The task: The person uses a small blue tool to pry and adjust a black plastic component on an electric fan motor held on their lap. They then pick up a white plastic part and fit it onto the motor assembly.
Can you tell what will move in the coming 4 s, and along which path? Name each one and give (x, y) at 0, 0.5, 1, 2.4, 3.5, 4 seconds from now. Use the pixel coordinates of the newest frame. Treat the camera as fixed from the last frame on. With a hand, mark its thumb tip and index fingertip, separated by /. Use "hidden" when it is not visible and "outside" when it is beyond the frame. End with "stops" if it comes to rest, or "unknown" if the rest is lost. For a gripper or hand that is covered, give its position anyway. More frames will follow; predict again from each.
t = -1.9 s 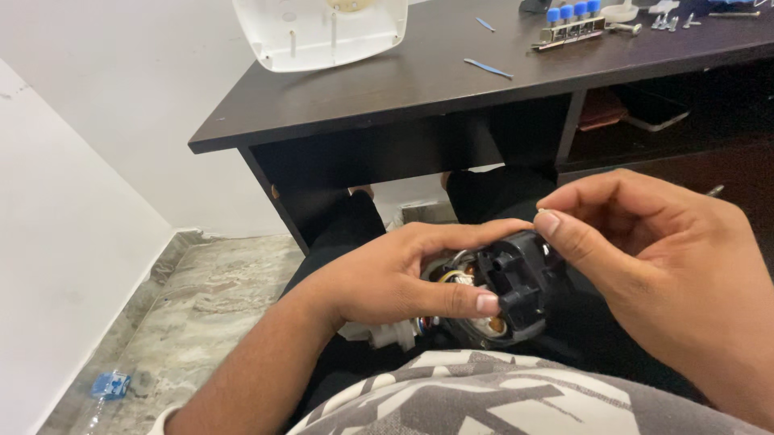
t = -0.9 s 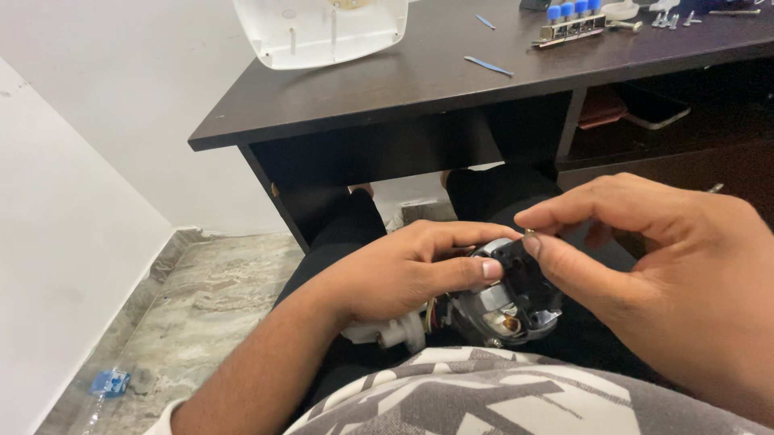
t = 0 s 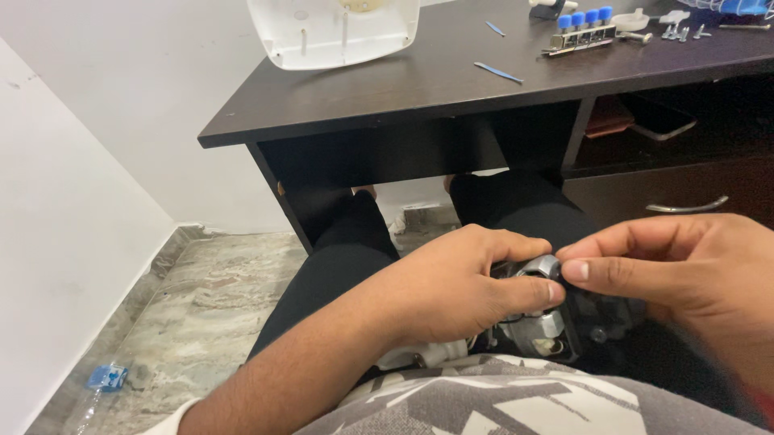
electric fan motor with black gearbox and white bracket: (547, 317) (554, 325) (553, 324) (556, 328) (583, 336) (584, 339)
small metal screw: (568, 269) (581, 284) (579, 281) hidden (614, 299) (613, 302)
left hand: (564, 296)/(548, 263) (574, 309)/(571, 285) (576, 305)/(569, 278) (571, 308)/(553, 246) (605, 317)/(583, 258) (606, 323)/(600, 277)
right hand: (580, 265)/(582, 269) (598, 282)/(591, 276) (603, 280)/(593, 273) (585, 285)/(586, 266) (634, 298)/(630, 290) (633, 305)/(632, 295)

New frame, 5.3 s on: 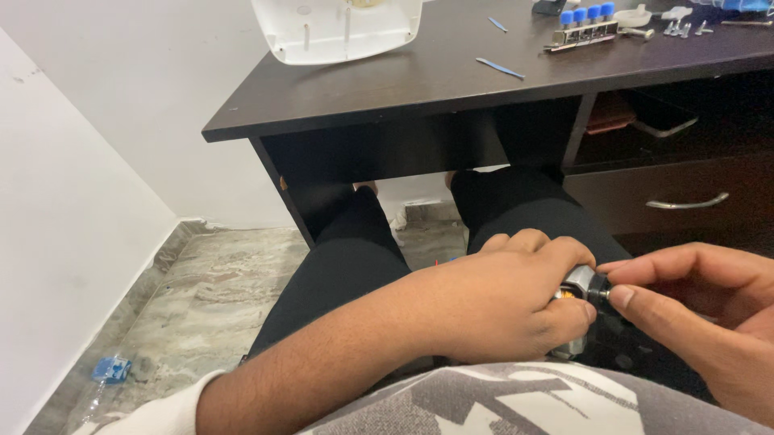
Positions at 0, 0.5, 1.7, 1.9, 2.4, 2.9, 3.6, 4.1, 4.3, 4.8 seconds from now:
electric fan motor with black gearbox and white bracket: (580, 331) (567, 323) (566, 314) (569, 311) (526, 287) (513, 276) (510, 249) (514, 240) (518, 249) (511, 248)
small metal screw: (603, 292) (588, 279) (594, 266) (594, 258) hidden hidden hidden hidden hidden hidden
left hand: (582, 320)/(583, 270) (588, 303)/(586, 258) (588, 287)/(579, 258) (589, 284)/(578, 256) (545, 235)/(551, 232) (523, 221)/(504, 245) (493, 193)/(511, 198) (491, 190)/(506, 207) (498, 184)/(505, 214) (508, 209)/(515, 211)
right hand: (628, 292)/(626, 280) (612, 278)/(616, 272) (612, 274)/(611, 271) (609, 264)/(605, 262) (560, 239)/(564, 228) (526, 258)/(550, 208) (528, 238)/(527, 185) (547, 158)/(587, 76) (536, 105)/(557, 56) (519, 100)/(527, 74)

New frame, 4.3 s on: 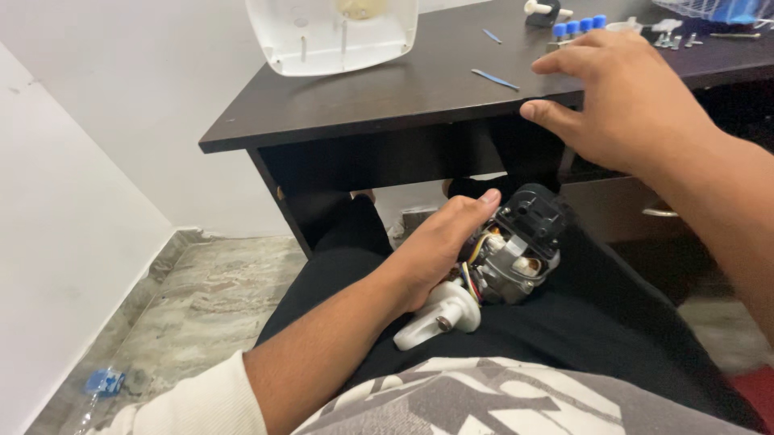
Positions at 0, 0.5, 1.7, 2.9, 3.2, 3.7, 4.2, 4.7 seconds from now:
long blue pry tool: (496, 80) (489, 84) (536, 162) (531, 196) (529, 206) (544, 192) (542, 189) (534, 194)
left hand: (492, 193)/(499, 222) (502, 217)/(508, 218) (507, 236)/(513, 216) (504, 240)/(502, 212) (510, 241)/(507, 208) (509, 235)/(506, 207) stops
right hand: (527, 114)/(545, 66) (509, 109)/(517, 84) (563, 158)/(601, 138) (553, 195)/(549, 176) (552, 205)/(544, 204) (575, 178)/(568, 166) (570, 182)/(568, 159) (565, 186)/(560, 163)

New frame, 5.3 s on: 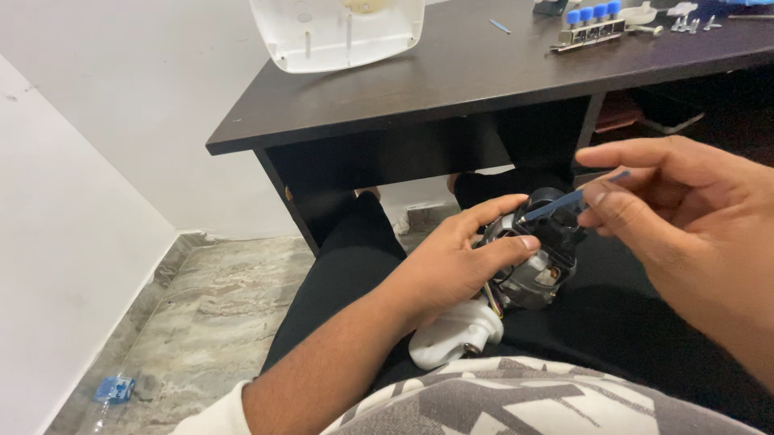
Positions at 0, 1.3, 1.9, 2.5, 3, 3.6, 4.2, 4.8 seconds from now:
electric fan motor with black gearbox and white bracket: (530, 266) (584, 278) (585, 279) (581, 281) (581, 278) (582, 279) (586, 280) (597, 267)
small metal screw: (521, 221) (611, 235) (610, 235) (607, 234) (609, 234) (605, 234) (608, 233) (623, 246)
long blue pry tool: (576, 196) (665, 238) (670, 240) (674, 238) (658, 233) (678, 237) (674, 238) (661, 255)
left hand: (535, 244)/(533, 208) (626, 259)/(616, 223) (624, 257)/(607, 219) (620, 260)/(602, 220) (617, 256)/(605, 213) (609, 251)/(602, 211) (605, 253)/(601, 214) (623, 268)/(589, 199)
right hand: (596, 191)/(590, 166) (679, 241)/(667, 240) (660, 248)/(665, 241) (665, 245)/(667, 234) (664, 236)/(658, 238) (673, 246)/(670, 233) (663, 244)/(661, 243) (688, 262)/(663, 284)

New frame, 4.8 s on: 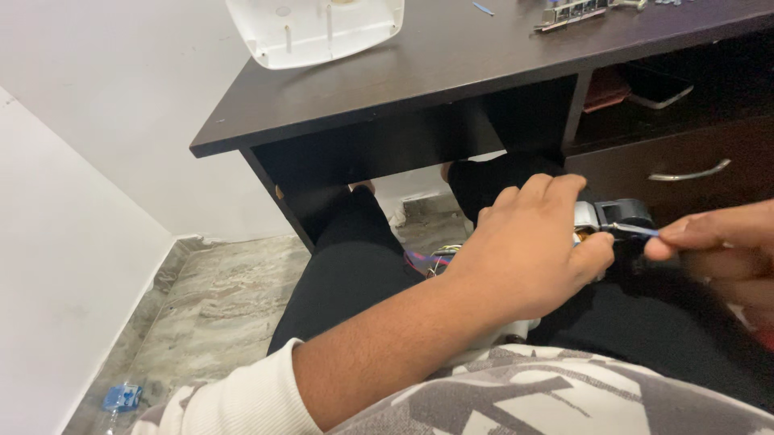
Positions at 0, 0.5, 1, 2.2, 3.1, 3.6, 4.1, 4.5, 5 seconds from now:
long blue pry tool: (651, 232) (669, 198) (662, 202) (684, 169) (658, 195) (666, 199) (642, 194) (657, 189) (655, 193)
left hand: (607, 248)/(573, 181) (601, 247)/(563, 197) (602, 247)/(566, 197) (596, 249)/(569, 195) (587, 249)/(571, 198) (598, 256)/(568, 201) (591, 256)/(569, 210) (593, 256)/(568, 206) (594, 250)/(577, 200)
right hand: (677, 238)/(653, 261) (703, 244)/(651, 237) (634, 248)/(630, 234) (618, 240)/(630, 170) (611, 234)/(609, 189) (613, 229)/(610, 217) (607, 235)/(612, 227) (620, 240)/(620, 226) (616, 234)/(617, 224)

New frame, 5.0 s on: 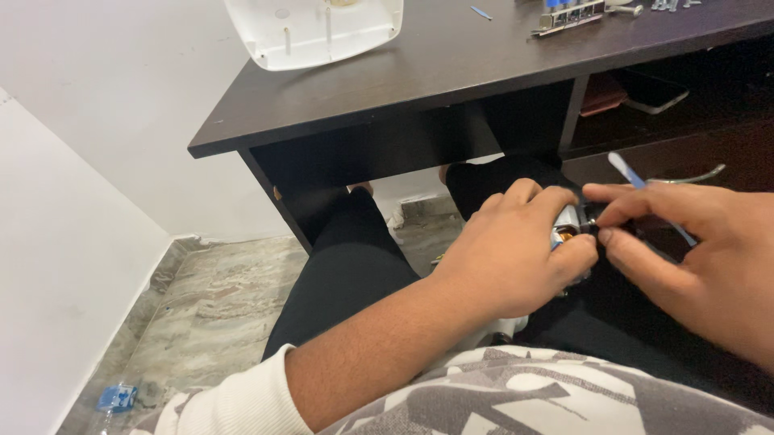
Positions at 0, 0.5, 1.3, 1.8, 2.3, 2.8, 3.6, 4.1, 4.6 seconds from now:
electric fan motor with black gearbox and white bracket: (568, 244) (533, 247) (512, 249) (510, 247) (513, 250) (515, 251) (509, 248) stops
small metal screw: (590, 222) (557, 213) (508, 200) (509, 200) (509, 203) hidden hidden hidden hidden
long blue pry tool: (648, 196) (724, 165) (544, 148) (544, 151) (542, 157) (536, 151) (519, 161) (512, 156) (523, 143)
left hand: (587, 252)/(571, 202) (545, 217)/(553, 195) (511, 211)/(529, 200) (513, 212)/(529, 200) (515, 215)/(529, 200) (519, 193)/(525, 181) (503, 183)/(517, 179) (491, 177)/(507, 176) (485, 173)/(504, 173)
right hand: (610, 236)/(611, 226) (688, 156)/(673, 107) (543, 138)/(559, 87) (546, 144)/(563, 93) (539, 151)/(554, 101) (529, 147)/(533, 99) (528, 145)/(515, 159) (522, 134)/(513, 129) (529, 121)/(528, 116)

